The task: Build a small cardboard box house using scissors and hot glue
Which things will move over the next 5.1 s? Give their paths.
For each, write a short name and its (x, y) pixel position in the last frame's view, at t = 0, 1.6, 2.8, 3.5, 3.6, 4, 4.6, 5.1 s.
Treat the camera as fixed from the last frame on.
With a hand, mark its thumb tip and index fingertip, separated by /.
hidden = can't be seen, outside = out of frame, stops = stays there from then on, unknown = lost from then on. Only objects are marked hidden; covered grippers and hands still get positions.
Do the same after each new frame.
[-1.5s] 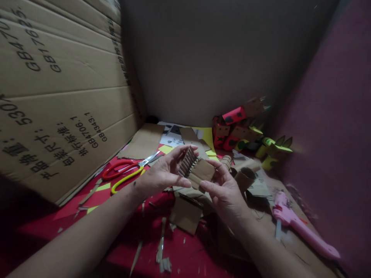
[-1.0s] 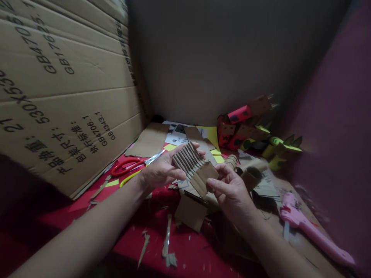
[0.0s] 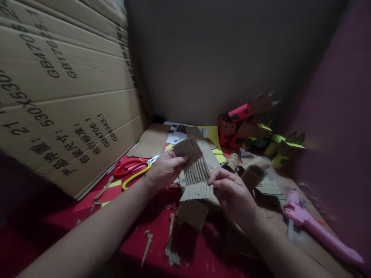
folded cardboard strip with black print: (195, 163) (175, 148) (198, 165) (209, 189) (211, 189) (222, 200) (227, 208) (228, 205)
plain folded cardboard strip: (196, 202) (197, 195) (214, 189) (225, 195) (228, 194) (231, 198) (241, 220) (234, 231)
left hand: (193, 158)/(197, 148) (183, 153)/(186, 135) (208, 189)/(198, 146) (215, 207)/(217, 186) (216, 206)/(218, 185) (233, 219)/(220, 188) (233, 222)/(236, 189) (231, 217)/(240, 181)
right hand: (212, 184)/(213, 183) (204, 189)/(195, 179) (216, 192)/(219, 179) (229, 166)/(215, 161) (231, 166)/(218, 162) (223, 168)/(216, 168) (224, 168)/(224, 173) (226, 165)/(221, 171)

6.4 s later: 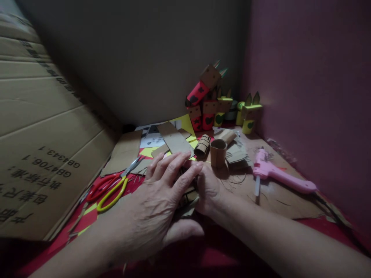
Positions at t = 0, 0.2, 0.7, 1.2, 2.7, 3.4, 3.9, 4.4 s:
folded cardboard strip with black print: (189, 198) (189, 194) (184, 186) (179, 185) (179, 170) (126, 146) (158, 149) (167, 157)
plain folded cardboard strip: (187, 212) (188, 201) (192, 178) (187, 180) (181, 194) (169, 204) stops
left hand: (203, 226)/(205, 168) (191, 197)/(198, 161) (188, 196)/(192, 162) (187, 200)/(189, 170) (170, 182)/(168, 155) (128, 153)/(131, 149) (144, 157)/(157, 163) (167, 163)/(163, 153)
right hand: (180, 165)/(173, 162) (180, 163)/(177, 166) (183, 156)/(178, 160) (181, 165)/(173, 157) (188, 158)/(184, 157) (185, 164)/(185, 151) (166, 158)/(153, 158) (164, 175)/(171, 148)

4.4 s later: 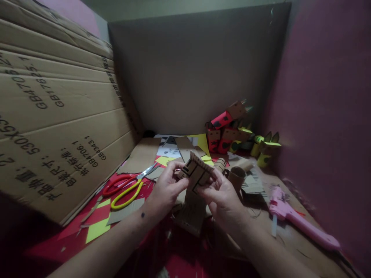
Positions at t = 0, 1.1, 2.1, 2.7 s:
folded cardboard strip with black print: (197, 172) (191, 183) (198, 183) (199, 187)
left hand: (195, 178)/(190, 167) (195, 185)/(195, 183) (196, 188)/(190, 192) (195, 190)/(193, 195)
right hand: (196, 189)/(201, 166) (191, 192)/(193, 189) (200, 180)/(197, 176) (197, 183)/(202, 180)

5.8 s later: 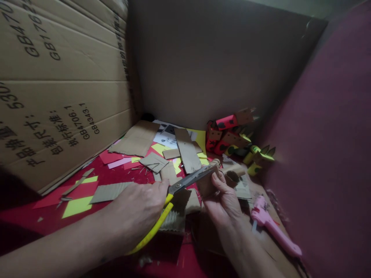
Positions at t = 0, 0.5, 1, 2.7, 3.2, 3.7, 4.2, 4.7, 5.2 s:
folded cardboard strip with black print: (208, 181) (206, 182) (203, 187) (203, 186) (203, 185) (203, 193) (194, 182) (184, 188) (183, 180)
scissors with red and yellow handles: (164, 201) (164, 203) (165, 204) hidden (106, 159) (109, 162) stops
left hand: (145, 196)/(159, 198) (153, 208)/(160, 202) (151, 210)/(160, 200) unknown
right hand: (210, 174)/(218, 170) (209, 174)/(217, 173) (207, 177)/(214, 174) (205, 177)/(213, 174) (215, 173)/(210, 170) (211, 182)/(209, 165) (195, 193)/(203, 167) (189, 195)/(202, 160) (191, 194)/(190, 177)

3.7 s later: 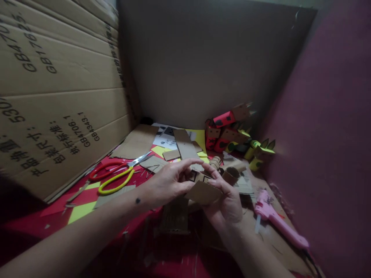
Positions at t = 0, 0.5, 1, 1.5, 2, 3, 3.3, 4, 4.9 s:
folded cardboard strip with black print: (203, 190) (193, 180) (183, 186) (181, 178) (192, 192) (178, 209) (186, 218) (191, 223) (189, 224)
plain folded cardboard strip: (175, 217) (175, 217) (175, 217) (175, 217) (175, 217) (186, 219) (194, 215) (200, 217) (198, 219)
left hand: (199, 183)/(205, 168) (187, 163)/(193, 163) (187, 163)/(189, 161) (180, 159)/(186, 156) (179, 205)/(197, 166) (181, 223)/(186, 208) (188, 234)/(187, 210) (190, 242)/(193, 215) (187, 234)/(197, 213)
right hand: (209, 179)/(207, 162) (194, 190)/(201, 164) (188, 193)/(200, 158) (190, 192)/(189, 175) (182, 185)/(184, 174) (202, 219)/(184, 208) (205, 219)/(194, 206) (205, 227)/(201, 216) (203, 224)/(199, 214)

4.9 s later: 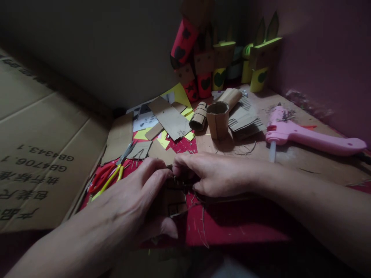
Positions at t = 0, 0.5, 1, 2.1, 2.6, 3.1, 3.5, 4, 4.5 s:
folded cardboard strip with black print: (174, 198) (173, 197) (168, 187) (173, 176) (174, 186) (182, 198) (184, 201) (185, 201) (187, 197)
plain folded cardboard strip: (183, 189) (182, 190) (171, 168) (151, 142) (192, 210) (196, 224) (201, 227) (200, 230) (200, 222)
left hand: (174, 210)/(182, 182) (168, 196)/(176, 191) (174, 211)/(175, 170) (179, 216)/(171, 164) (187, 246)/(176, 179) (162, 210)/(180, 181) (154, 209)/(177, 181) (152, 204)/(176, 180) (158, 200)/(179, 180)
right hand: (196, 188)/(183, 183) (194, 189)/(180, 179) (179, 209)/(163, 168) (181, 130)/(153, 135) (183, 136)/(149, 139) (178, 141)/(142, 147) (175, 145)/(144, 151) (174, 145)/(144, 151) (174, 150)/(146, 153)

